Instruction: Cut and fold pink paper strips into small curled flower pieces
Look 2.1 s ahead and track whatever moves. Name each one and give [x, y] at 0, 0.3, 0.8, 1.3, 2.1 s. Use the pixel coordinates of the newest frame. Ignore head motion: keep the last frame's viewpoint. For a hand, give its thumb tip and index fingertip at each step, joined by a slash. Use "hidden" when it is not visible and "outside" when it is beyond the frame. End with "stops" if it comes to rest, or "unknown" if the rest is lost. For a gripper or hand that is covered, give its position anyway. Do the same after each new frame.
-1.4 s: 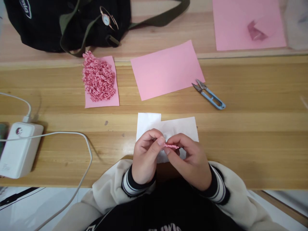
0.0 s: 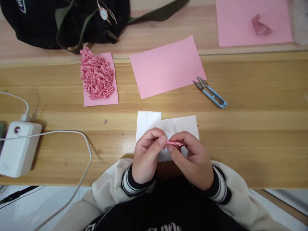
left hand: [165, 136]/[164, 142] [166, 138]/[166, 141] [168, 140]/[169, 140] [166, 138]/[168, 140] [171, 141]/[170, 140]

